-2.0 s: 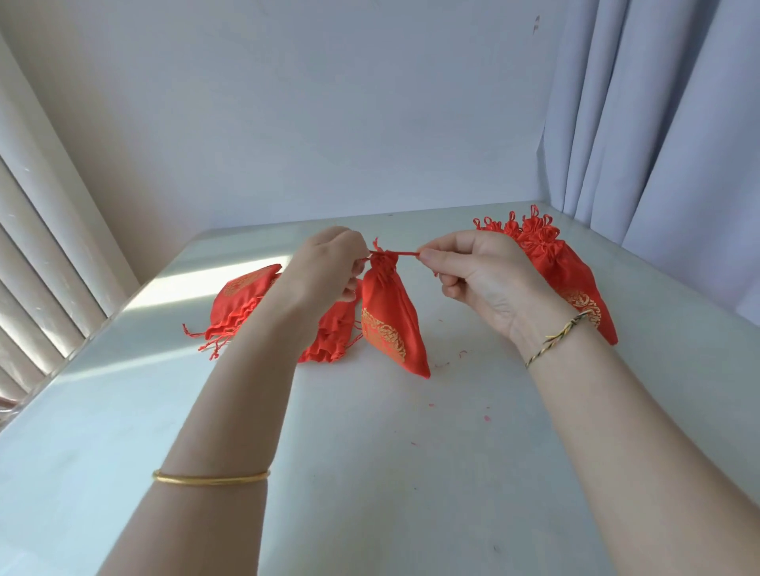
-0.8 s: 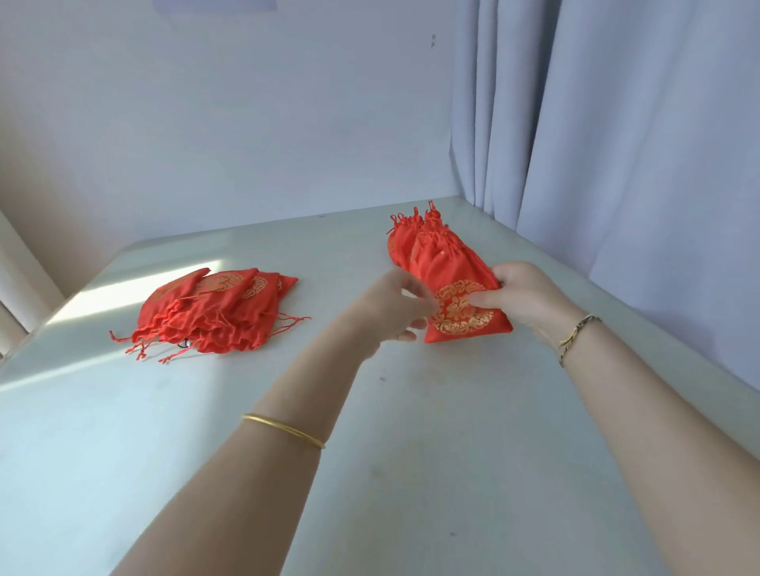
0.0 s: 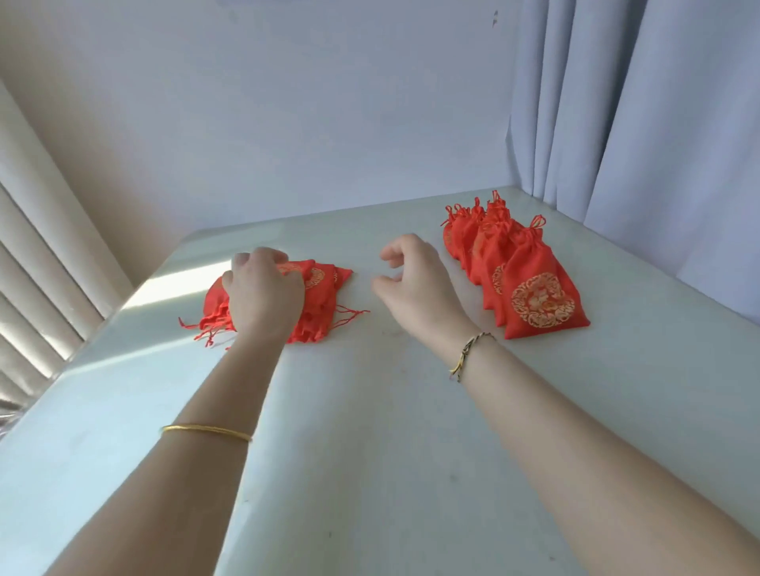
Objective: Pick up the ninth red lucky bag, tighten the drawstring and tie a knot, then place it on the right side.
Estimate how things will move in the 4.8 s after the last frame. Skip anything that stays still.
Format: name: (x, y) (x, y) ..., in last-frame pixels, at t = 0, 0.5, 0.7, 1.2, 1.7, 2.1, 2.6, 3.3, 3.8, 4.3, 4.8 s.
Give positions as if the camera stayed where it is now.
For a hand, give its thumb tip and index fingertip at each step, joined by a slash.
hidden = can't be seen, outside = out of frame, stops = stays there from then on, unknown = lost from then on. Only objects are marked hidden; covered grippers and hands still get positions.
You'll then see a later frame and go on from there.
red drawstring bag with gold emblem: (218, 303) (222, 274) (233, 194) (365, 316) (375, 294) (351, 296) (347, 284) (337, 292) (364, 311) (353, 293) (353, 292)
left hand: (278, 273)/(280, 254) (205, 275)/(214, 279) (213, 181)/(221, 180) (336, 233)/(338, 250) (324, 273)/(327, 278) (293, 251)/(295, 256) (246, 240)/(265, 262) (331, 182)/(359, 202) (378, 220)/(371, 243) (346, 204)/(364, 206) (357, 234)/(367, 216)
right hand: (380, 275)/(380, 251) (356, 292)/(353, 274) (357, 254)/(357, 222) (363, 248)/(359, 251) (417, 234)/(402, 234) (408, 234)/(418, 258) (439, 219)/(442, 232) (383, 160)/(382, 188) (380, 164)/(355, 188) (366, 210)/(366, 214) (378, 190)/(364, 213)

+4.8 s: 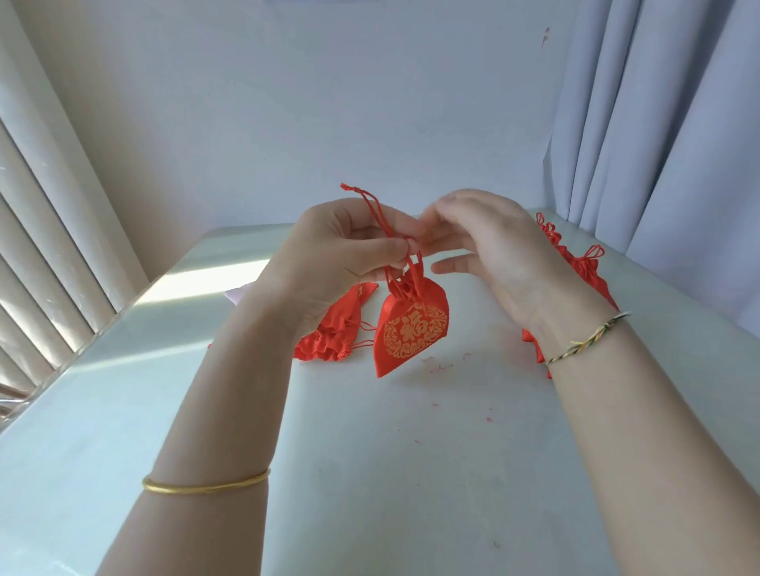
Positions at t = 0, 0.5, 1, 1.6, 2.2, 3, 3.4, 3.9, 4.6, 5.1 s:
red drawstring bag with gold emblem: (411, 323) (389, 341) (415, 315) (397, 317) (434, 322) (400, 322) (420, 319) (410, 310) (422, 309) (445, 320)
left hand: (406, 252)/(420, 233) (398, 234)/(424, 212) (353, 218)/(374, 246) (374, 218)/(391, 242) (390, 243)/(405, 259) (375, 245)/(375, 245) (358, 236)/(362, 221) (411, 249)/(416, 235) (377, 241)/(386, 248) (412, 263)/(409, 269)
right hand: (432, 205)/(416, 229) (398, 254)/(392, 259) (446, 228)/(443, 251) (450, 235)/(449, 255) (416, 257)/(402, 244) (388, 269)/(381, 267) (417, 255)/(414, 266) (411, 250)/(422, 260) (421, 262)/(422, 257) (444, 247)/(442, 249)

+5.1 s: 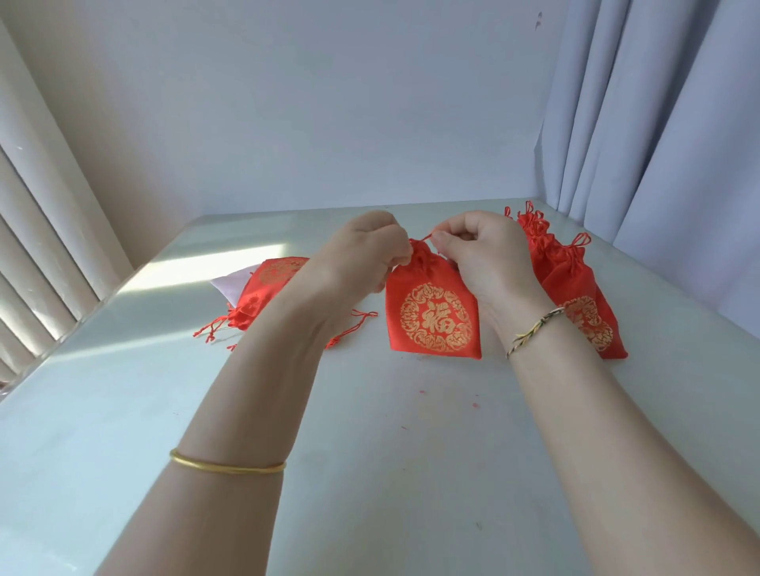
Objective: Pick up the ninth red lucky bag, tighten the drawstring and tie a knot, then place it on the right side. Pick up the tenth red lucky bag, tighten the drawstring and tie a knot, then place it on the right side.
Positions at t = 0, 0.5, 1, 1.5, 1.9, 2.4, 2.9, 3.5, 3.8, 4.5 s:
red drawstring bag with gold emblem: (432, 306) (511, 317) (598, 341) (570, 316) (582, 330) (566, 306) (572, 308) stops
red drawstring bag with gold emblem: (271, 285) (271, 285) (271, 285) (271, 285) (271, 285) (271, 285) (271, 285) (271, 285) (279, 275) (403, 322)
left hand: (399, 248)/(395, 254) (480, 224)/(487, 237) (569, 362)/(583, 359) (553, 340)/(553, 320) (537, 347)/(550, 339) (547, 359)/(548, 318) (511, 348)/(535, 328) (267, 322)/(259, 286) (248, 265)/(254, 257) (352, 258)/(353, 281)
right hand: (432, 233)/(430, 236) (502, 297)/(512, 290) (596, 330)/(654, 307) (577, 314)/(599, 295) (610, 324)/(624, 314) (562, 337)/(588, 307) (572, 332)/(608, 315) (375, 281)/(375, 275) (369, 287)/(365, 277) (400, 256)/(419, 266)

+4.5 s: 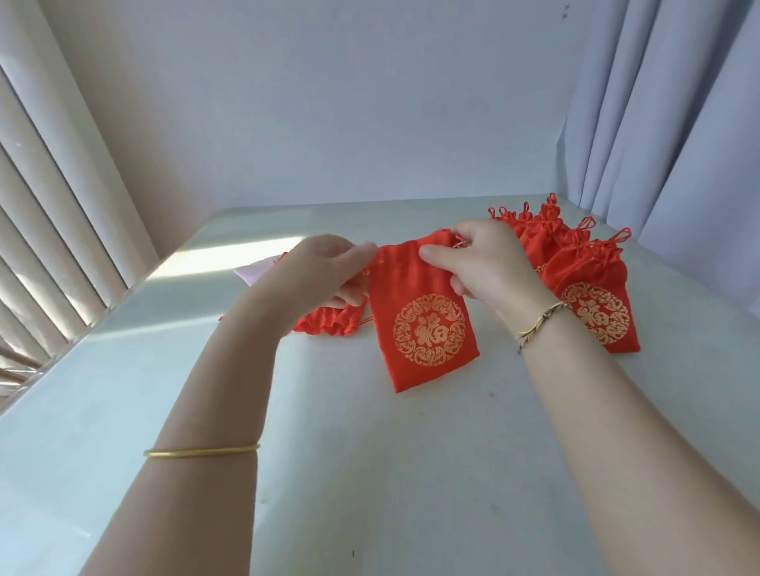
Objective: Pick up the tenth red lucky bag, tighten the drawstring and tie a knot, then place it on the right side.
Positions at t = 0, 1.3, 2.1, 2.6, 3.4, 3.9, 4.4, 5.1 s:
red drawstring bag with gold emblem: (422, 312) (384, 294) (428, 315) (417, 325) (432, 324) (404, 312) (441, 292) (448, 275)
left hand: (373, 247)/(374, 270) (300, 234)/(311, 255) (437, 200)/(446, 208) (423, 192)/(430, 207) (429, 226)/(437, 203) (408, 210)/(431, 184) (378, 217)/(386, 215) (340, 227)/(342, 251)
right hand: (420, 246)/(438, 257) (468, 221)/(467, 241) (445, 120)/(446, 173) (428, 204)/(415, 207) (445, 189)/(418, 197) (412, 223)/(402, 231) (450, 195)/(458, 223) (490, 229)/(491, 241)

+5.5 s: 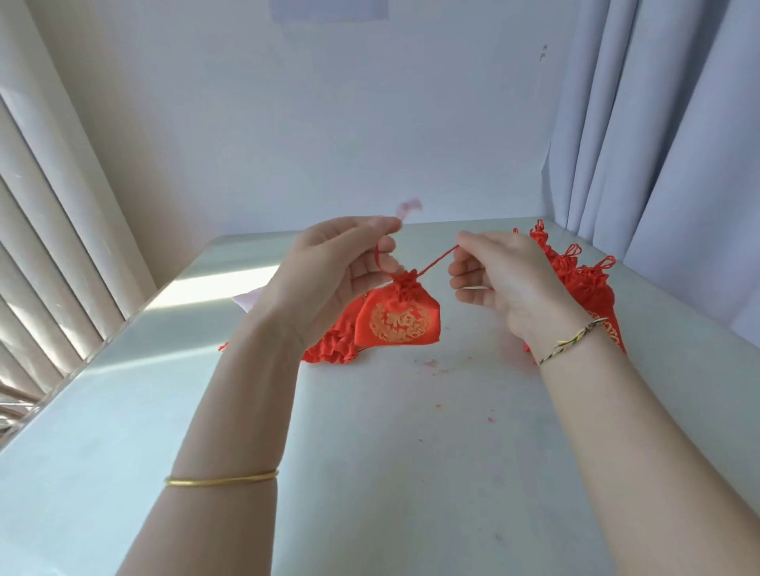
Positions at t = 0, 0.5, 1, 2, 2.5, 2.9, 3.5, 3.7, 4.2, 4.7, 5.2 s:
red drawstring bag with gold emblem: (399, 316) (417, 344) (398, 330) (414, 329) (411, 322) (409, 316) (416, 317) (409, 332) (426, 345) (599, 361) (591, 344)
left hand: (383, 224)/(402, 229) (418, 264)/(413, 277) (387, 245)/(392, 258) (384, 258)/(379, 227) (400, 256)/(422, 249) (404, 259)/(411, 247) (387, 258)/(390, 260) (369, 263)/(372, 275) (387, 266)/(389, 275) (547, 291)/(557, 296) (550, 357)/(571, 333)
right hand: (457, 235)/(455, 255) (436, 202)/(413, 242) (388, 276)/(397, 264) (393, 264)/(391, 272) (416, 259)/(418, 266) (410, 262)/(414, 264) (414, 265)/(415, 258) (426, 262)/(431, 262) (430, 248)/(427, 252) (603, 332)/(605, 340) (604, 328)/(630, 311)

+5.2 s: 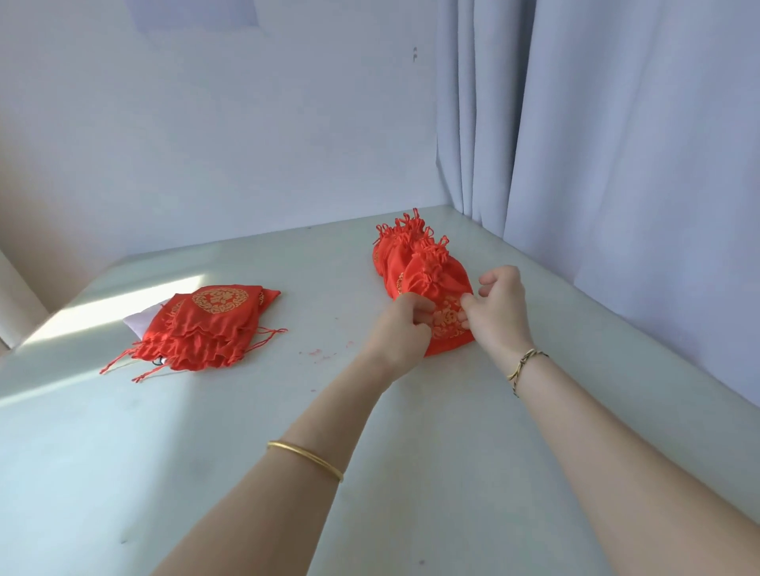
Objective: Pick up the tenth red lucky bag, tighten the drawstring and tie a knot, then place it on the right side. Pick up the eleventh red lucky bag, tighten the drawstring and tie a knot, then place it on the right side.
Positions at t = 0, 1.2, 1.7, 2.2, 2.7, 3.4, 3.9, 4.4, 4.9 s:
red drawstring bag with gold emblem: (442, 314) (455, 336) stops
red drawstring bag with gold emblem: (216, 314) (216, 314) (204, 311) (258, 329) (246, 341) (229, 318) (203, 331) (209, 328) (221, 306)
left hand: (414, 331)/(433, 307) (191, 343)/(200, 308) (188, 288)/(200, 283) (237, 291)/(240, 299) (206, 288)/(211, 295) (174, 267)/(187, 288) (163, 258)/(168, 278) (162, 267)/(168, 282) (145, 241)/(147, 255)
right hand: (460, 298)/(478, 281) (283, 319)/(287, 305) (268, 307)/(271, 287) (275, 269)/(279, 275) (315, 277)/(312, 288) (315, 281)/(310, 286) (281, 294)/(269, 291) (300, 268)/(303, 287) (343, 228)/(339, 240)

